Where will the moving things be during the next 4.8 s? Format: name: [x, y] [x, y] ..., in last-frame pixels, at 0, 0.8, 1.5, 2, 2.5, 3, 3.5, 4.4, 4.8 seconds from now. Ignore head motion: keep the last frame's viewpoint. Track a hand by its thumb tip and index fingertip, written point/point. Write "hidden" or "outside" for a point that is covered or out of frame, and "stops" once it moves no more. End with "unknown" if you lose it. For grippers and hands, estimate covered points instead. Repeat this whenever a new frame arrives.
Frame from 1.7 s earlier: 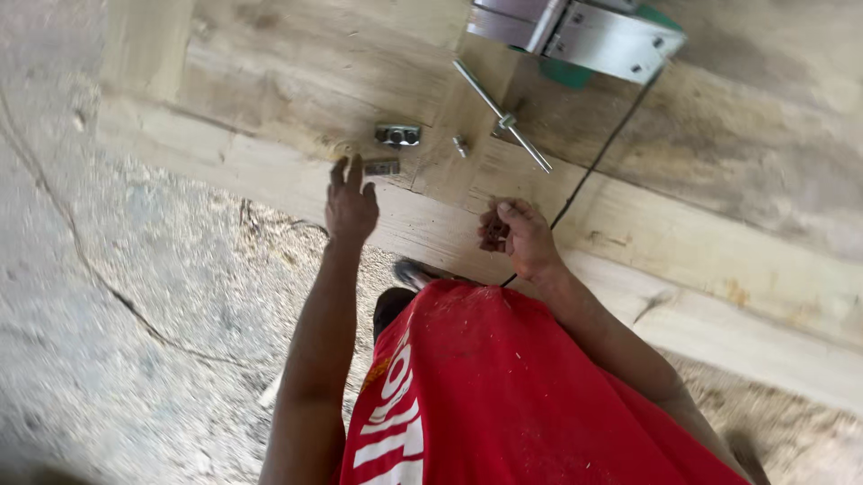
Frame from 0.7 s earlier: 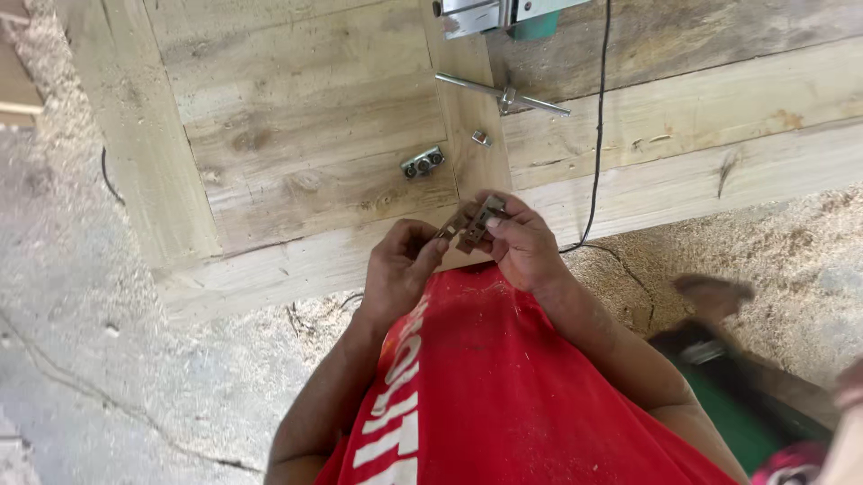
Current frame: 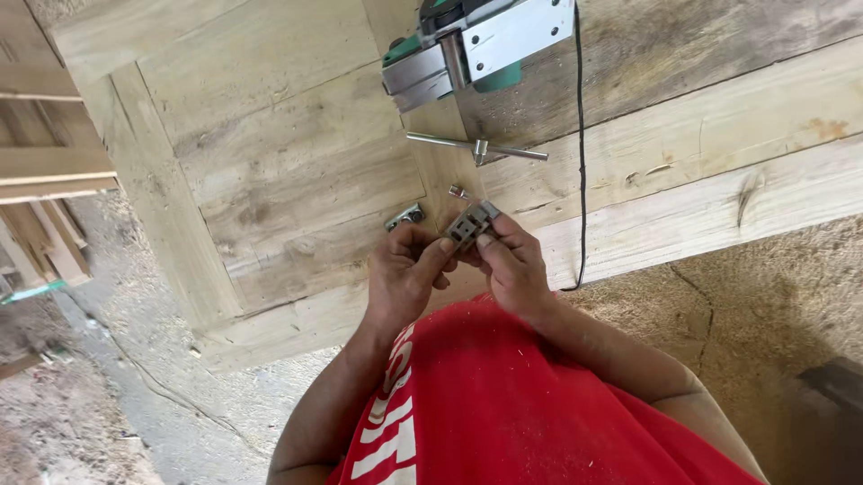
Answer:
slotted metal planer blade: [462, 229] [445, 248] [436, 250] [386, 276] [379, 262] stops
slotted metal planer blade: [476, 226] [481, 266] [459, 245] [461, 244] hidden hidden hidden hidden hidden
left hand: [443, 242]/[441, 247] [428, 264]/[420, 259] [420, 269]/[419, 268] [391, 274]/[387, 266] [302, 260]/[283, 250] [281, 265]/[251, 257] [285, 261]/[255, 255] [280, 252]/[249, 246] [276, 246]/[245, 239]
right hand: [486, 233]/[464, 204] [477, 218]/[468, 216] [469, 229]/[457, 207] [447, 219]/[447, 222] [435, 139]/[414, 97] [439, 156]/[420, 102] [441, 154]/[429, 97] [468, 264]/[473, 259] [497, 284]/[497, 270]

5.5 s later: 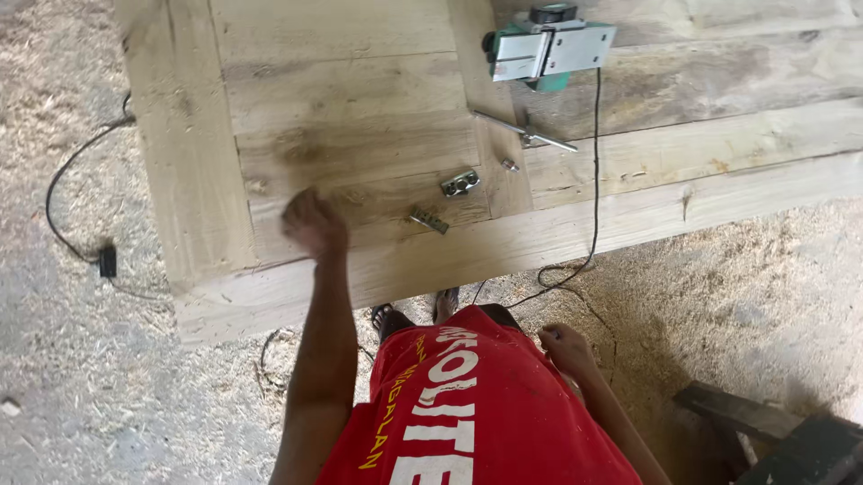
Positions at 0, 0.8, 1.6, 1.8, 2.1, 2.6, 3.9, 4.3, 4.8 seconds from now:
slotted metal planer blade: [429, 220] [429, 220] [429, 220] [429, 220] [429, 220] [429, 221] [617, 291] [739, 329] [792, 306]
slotted metal planer blade: hidden [610, 151] [589, 92] [586, 93] [593, 121] [490, 228] [563, 314] [637, 329] [717, 345]
left hand: [322, 189]/[321, 181] [458, 64]/[465, 71] [441, 92]/[449, 88] [435, 97]/[438, 101] [404, 126]/[401, 147] [412, 254]/[382, 219] [578, 293]/[587, 281] [651, 342]/[696, 301] [735, 326]/[747, 284]
right hand: [537, 330]/[541, 331] [599, 146]/[597, 142] [581, 84]/[577, 87] [578, 85]/[573, 89] [584, 114]/[586, 112] [482, 226]/[480, 235] [573, 309]/[558, 289] [673, 320]/[665, 313] [745, 340]/[724, 328]

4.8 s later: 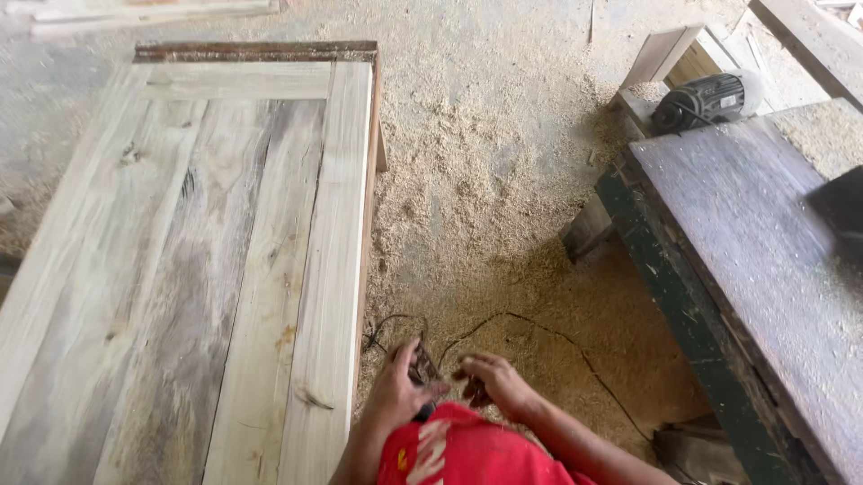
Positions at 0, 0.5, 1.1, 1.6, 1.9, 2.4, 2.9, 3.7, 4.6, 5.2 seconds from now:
slotted metal planer blade: [425, 364] [409, 194] [477, 37] outside outside outside outside outside outside outside
slotted metal planer blade: [475, 387] [464, 233] [469, 73] outside outside outside outside outside outside outside
left hand: [450, 389]/[413, 338] [430, 257]/[409, 200] [472, 104]/[468, 75] outside outside outside outside outside outside outside
right hand: [472, 360]/[461, 358] [491, 208]/[462, 212] [472, 102]/[463, 96] outside outside outside outside outside outside outside

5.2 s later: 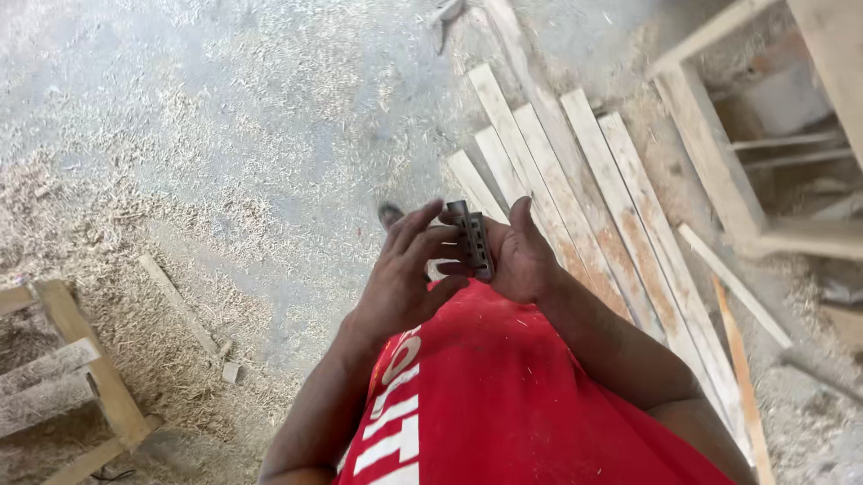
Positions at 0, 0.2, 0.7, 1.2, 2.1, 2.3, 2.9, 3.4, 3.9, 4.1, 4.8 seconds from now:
slotted metal planer blade: [458, 229] [407, 112] outside outside outside outside outside outside outside outside hidden
slotted metal planer blade: [479, 245] [427, 126] outside outside outside outside outside outside outside outside hidden
left hand: [459, 276]/[451, 227] [412, 145]/[398, 97] outside outside outside outside outside outside outside outside outside
right hand: [537, 200]/[443, 218] [479, 73]/[391, 111] outside outside outside outside outside outside outside outside unknown

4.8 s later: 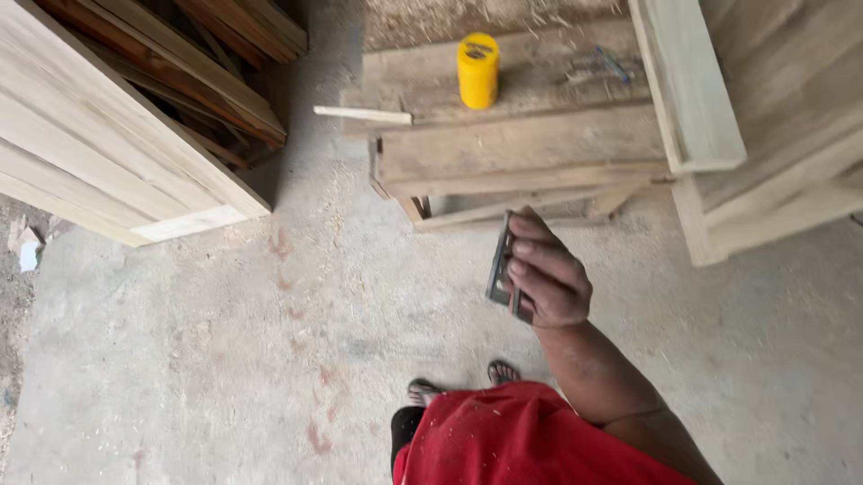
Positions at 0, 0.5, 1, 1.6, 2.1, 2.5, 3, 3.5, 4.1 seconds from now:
slotted metal planer blade: [500, 259] [258, 82] outside outside outside outside outside outside outside
slotted metal planer blade: [519, 294] [261, 109] outside outside outside outside outside outside outside
left hand: [366, 441]/[369, 446] [247, 268]/[251, 270] outside outside outside outside outside outside outside
right hand: [497, 273]/[512, 273] [261, 94]/[251, 87] outside outside outside outside outside outside outside

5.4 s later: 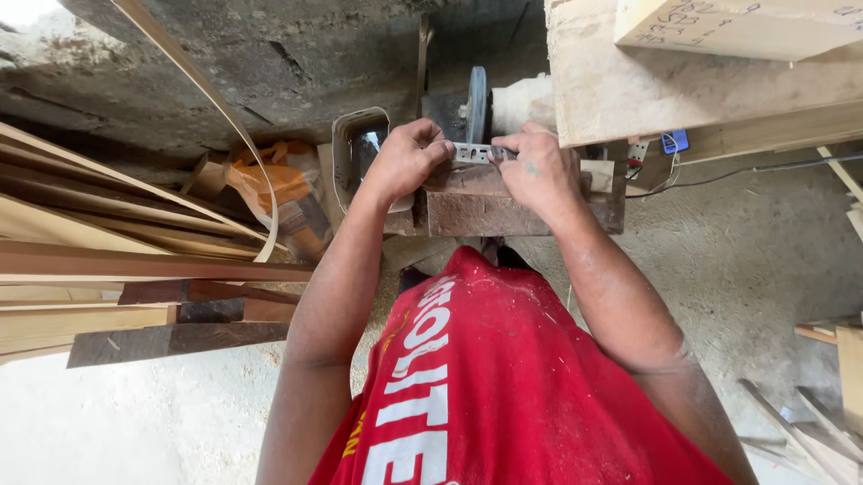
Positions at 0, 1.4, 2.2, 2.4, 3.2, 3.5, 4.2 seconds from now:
slotted metal planer blade: [471, 152] [476, 166] [476, 170] [471, 165] [485, 166] [464, 242] [463, 229]
slotted metal planer blade: [502, 155] [520, 166] [518, 171] [522, 165] [528, 170] [528, 259] hidden
left hand: [449, 146]/[437, 151] [451, 155]/[442, 160] [470, 159]/[446, 163] [456, 160]/[431, 168] [476, 154]/[450, 159] [436, 241]/[428, 231] [430, 231]/[425, 230]
right hand: [494, 157]/[493, 145] [500, 157]/[506, 155] [504, 166]/[507, 161] [501, 161]/[504, 152] [512, 169]/[515, 156] [496, 253]/[504, 246] [499, 229]/[502, 222]

